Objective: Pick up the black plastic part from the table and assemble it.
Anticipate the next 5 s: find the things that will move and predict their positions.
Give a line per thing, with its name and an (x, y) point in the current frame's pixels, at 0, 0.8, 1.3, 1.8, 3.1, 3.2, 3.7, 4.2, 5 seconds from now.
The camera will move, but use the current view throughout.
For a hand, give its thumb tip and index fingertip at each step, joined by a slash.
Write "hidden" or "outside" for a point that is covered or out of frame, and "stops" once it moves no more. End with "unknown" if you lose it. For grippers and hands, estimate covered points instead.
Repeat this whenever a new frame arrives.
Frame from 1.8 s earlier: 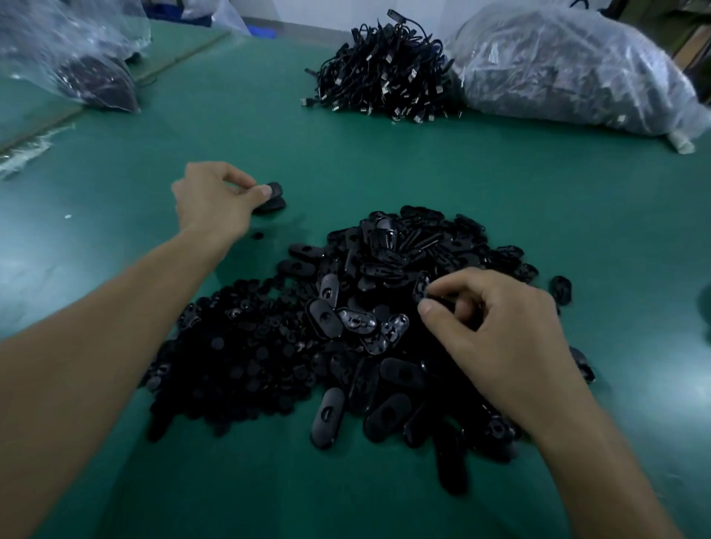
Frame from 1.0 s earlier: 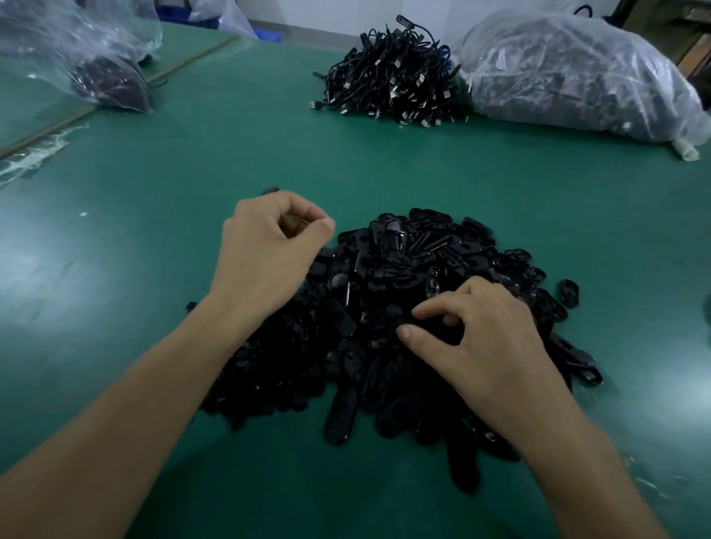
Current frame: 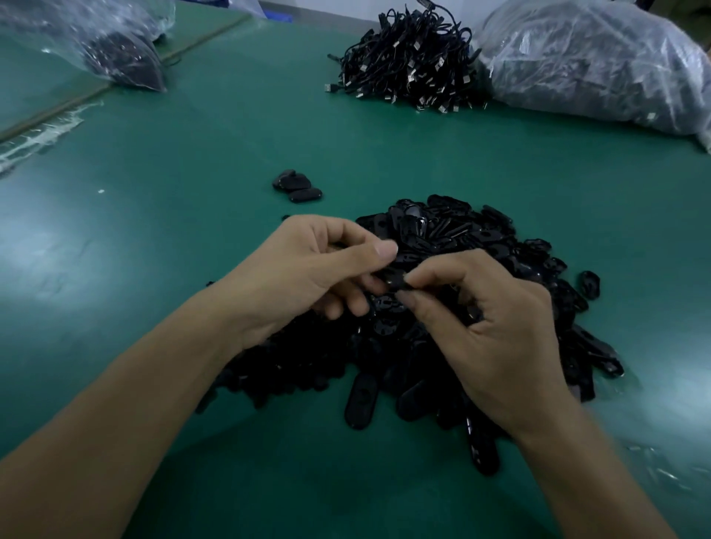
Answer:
black oval plastic part: (393, 279) (322, 212) (363, 229) (414, 269) stops
left hand: (397, 249)/(388, 263) (319, 218)/(316, 205) (351, 231)/(359, 222) (399, 272)/(408, 257) (412, 273)/(410, 256) (413, 275)/(404, 250) (425, 293)/(418, 255) (426, 287)/(423, 254) (420, 282)/(425, 257)
right hand: (405, 290)/(409, 274) (308, 301)/(319, 296) (412, 266)/(418, 272) (440, 271)/(448, 267) (435, 274)/(439, 264) (431, 281)/(441, 267) (435, 276)/(443, 271) (433, 272)/(430, 256) (429, 274)/(430, 258)

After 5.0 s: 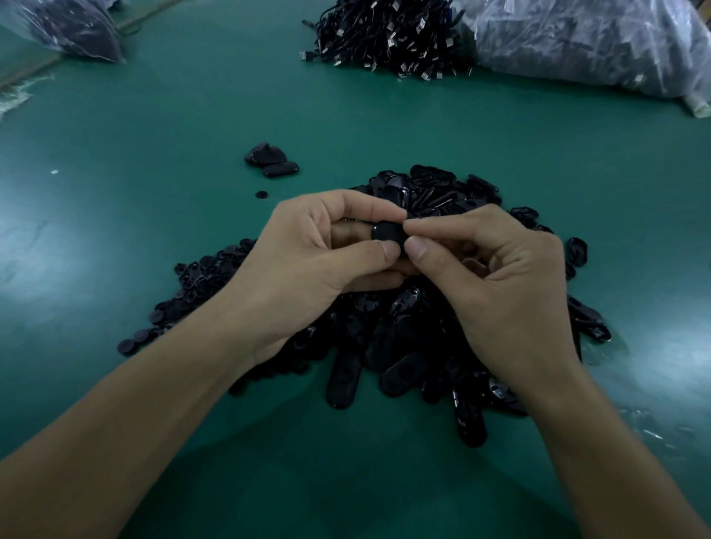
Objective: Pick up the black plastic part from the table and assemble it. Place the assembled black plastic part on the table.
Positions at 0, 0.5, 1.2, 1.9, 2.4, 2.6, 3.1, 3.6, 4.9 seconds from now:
black oval plastic part: (391, 235) (396, 236) (396, 242) (397, 244) (397, 246) (400, 249) (396, 255) (370, 229) (284, 156)
left hand: (400, 252)/(405, 225) (394, 249)/(406, 226) (392, 249)/(398, 241) (395, 251)/(402, 240) (394, 254)/(406, 244) (397, 258)/(410, 246) (397, 266)/(401, 257) (365, 231)/(367, 223) (269, 128)/(275, 134)
right hand: (409, 243)/(409, 225) (405, 246)/(409, 244) (404, 247)/(406, 252) (405, 253)/(408, 256) (406, 255)/(412, 263) (407, 258)/(415, 266) (407, 261)/(411, 267) (445, 232)/(435, 244) (405, 311)/(402, 291)

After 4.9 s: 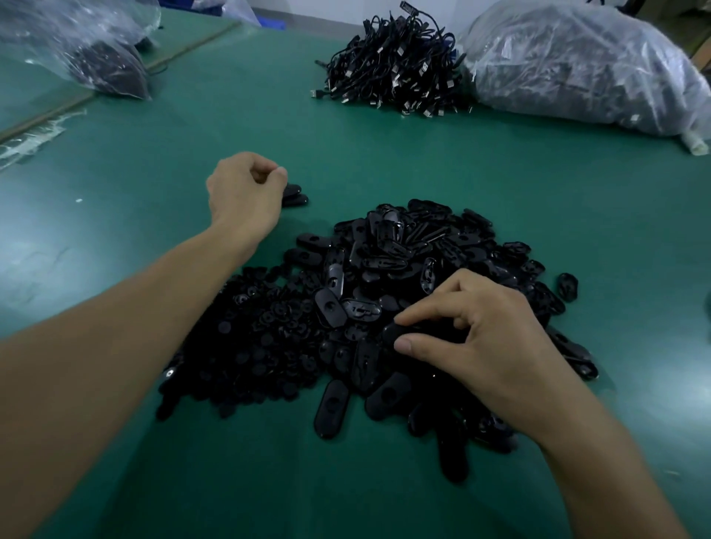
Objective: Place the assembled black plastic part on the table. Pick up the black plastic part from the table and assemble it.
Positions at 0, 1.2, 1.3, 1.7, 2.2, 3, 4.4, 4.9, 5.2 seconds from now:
black oval plastic part: (397, 332) (331, 246) (324, 232) (312, 223) (320, 234) (375, 251) (388, 279) (383, 269) (391, 270)
left hand: (277, 166)/(282, 171) (327, 226)/(331, 228) (314, 223)/(313, 216) (308, 231)/(299, 219) (321, 238)/(307, 228) (373, 273)/(362, 249) (399, 304)/(388, 255) (401, 299)/(396, 245) (392, 295)/(403, 227)
right hand: (394, 345)/(392, 325) (365, 310)/(363, 299) (336, 333)/(336, 321) (290, 362)/(290, 353) (327, 308)/(327, 319) (419, 279)/(420, 262) (413, 286)/(419, 271) (418, 277)/(414, 259) (409, 277)/(408, 260)

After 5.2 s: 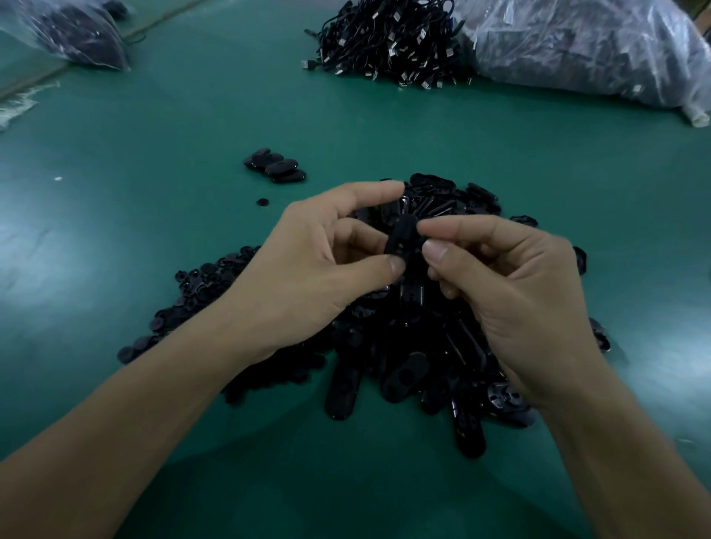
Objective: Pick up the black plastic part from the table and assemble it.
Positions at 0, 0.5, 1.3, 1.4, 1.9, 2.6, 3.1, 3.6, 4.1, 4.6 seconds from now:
black oval plastic part: (401, 241) (401, 241) (404, 253) (403, 255) (414, 258) (405, 259) stops
left hand: (402, 268)/(413, 195) (393, 255)/(422, 216) (396, 273)/(416, 241) (396, 273)/(418, 245) (399, 261)/(423, 249) (399, 256)/(403, 250) (403, 258)/(407, 248) (399, 257)/(408, 244) (411, 268)/(411, 249) (402, 271)/(410, 255)
right hand: (420, 248)/(421, 229) (414, 252)/(439, 239) (405, 262)/(431, 258) (400, 264)/(425, 256) (400, 273)/(427, 232) (409, 264)/(408, 265) (409, 271)/(411, 270) (408, 264)/(412, 269) (412, 266)/(416, 271) (412, 268)/(417, 275)

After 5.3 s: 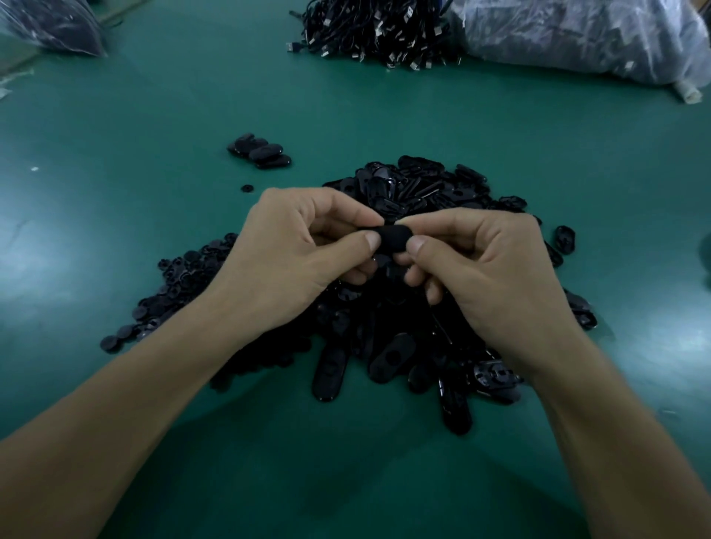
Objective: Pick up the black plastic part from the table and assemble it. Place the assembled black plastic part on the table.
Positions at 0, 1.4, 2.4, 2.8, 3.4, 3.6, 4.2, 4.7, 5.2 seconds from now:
black oval plastic part: (390, 238) (239, 133) stops
black oval plastic part: hidden (412, 239) (301, 180) (278, 173) (282, 173) (290, 174) (359, 210) (382, 215) (389, 213)
small round black button: hidden hidden hidden hidden hidden hidden (404, 218) (419, 222) (425, 216)
left hand: (371, 239)/(379, 228) (240, 103)/(244, 119) (284, 156)/(292, 184) (265, 159)/(270, 162) (284, 176)/(282, 159) (296, 176)/(293, 158) (360, 220)/(360, 191) (385, 223)/(392, 204) (396, 230)/(397, 200)
right hand: (411, 241)/(396, 228) (409, 246)/(418, 253) (373, 264)/(369, 239) (318, 268)/(324, 271) (283, 269)/(291, 279) (307, 235)/(310, 258) (412, 220)/(401, 211) (417, 233)/(424, 216) (428, 231)/(423, 208)

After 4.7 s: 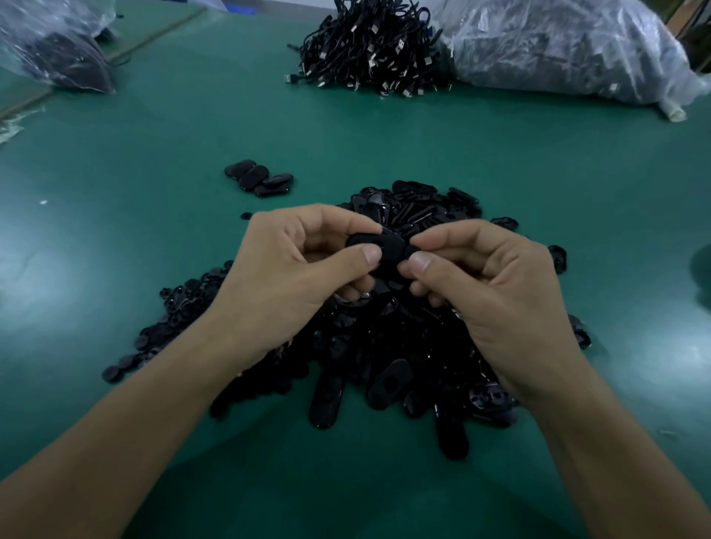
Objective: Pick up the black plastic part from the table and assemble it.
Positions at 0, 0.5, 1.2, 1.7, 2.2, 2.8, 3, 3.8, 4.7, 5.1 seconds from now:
black oval plastic part: (374, 246) (380, 244) (378, 247) (381, 246) (382, 251) (386, 259) (386, 263) (393, 266) (395, 280) (391, 278)
small round black button: (410, 251) (414, 247) (417, 246) (407, 253) (394, 252) hidden hidden hidden hidden hidden
left hand: (377, 253)/(383, 235) (388, 261)/(388, 233) (383, 261)/(380, 233) (388, 266)/(382, 236) (391, 277)/(389, 244) (396, 284)/(393, 254) (396, 283)/(395, 255) (388, 269)/(396, 255) (395, 285)/(403, 274) (392, 285)/(399, 275)
right hand: (408, 262)/(413, 247) (417, 261)/(412, 239) (420, 259)/(424, 248) (409, 261)/(411, 251) (399, 254)/(400, 251) (392, 259)/(392, 264) (390, 270)/(399, 266) (402, 268)/(405, 263) (397, 286)/(410, 283) (395, 287)/(405, 282)

